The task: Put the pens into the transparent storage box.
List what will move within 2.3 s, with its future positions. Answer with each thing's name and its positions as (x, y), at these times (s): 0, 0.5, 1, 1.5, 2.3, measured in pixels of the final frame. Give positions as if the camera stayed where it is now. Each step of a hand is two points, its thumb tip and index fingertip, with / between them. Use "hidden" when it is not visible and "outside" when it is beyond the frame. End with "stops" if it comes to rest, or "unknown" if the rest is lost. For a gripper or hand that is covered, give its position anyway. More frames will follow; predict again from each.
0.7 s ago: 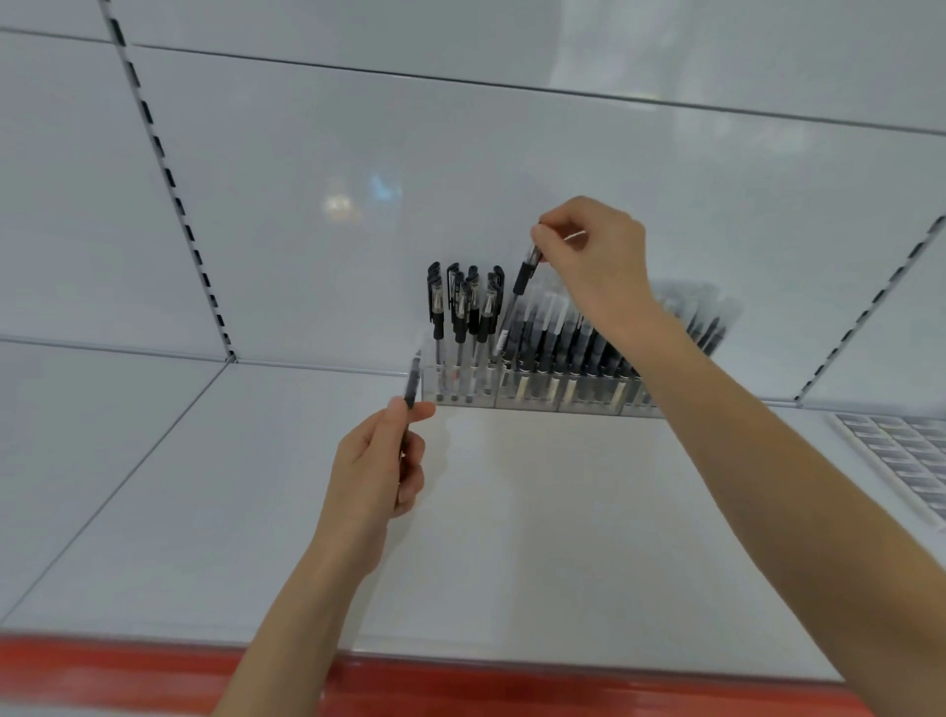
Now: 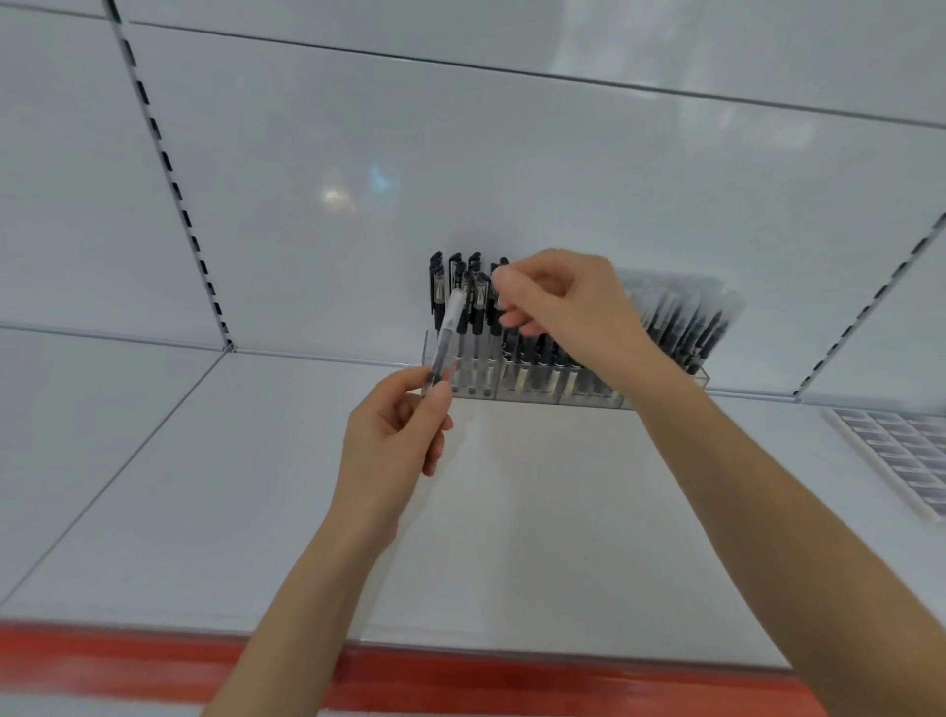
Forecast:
clear-capped black pen: (438, 364) (547, 290) (524, 307) (518, 331) hidden
left hand: (444, 383)/(453, 374) (460, 464)/(438, 434) (449, 488)/(426, 457) (453, 485)/(426, 455) (446, 486)/(426, 448)
right hand: (496, 272)/(493, 278) (575, 234)/(580, 198) (544, 239)/(536, 211) (541, 254)/(531, 250) (546, 292)/(535, 288)

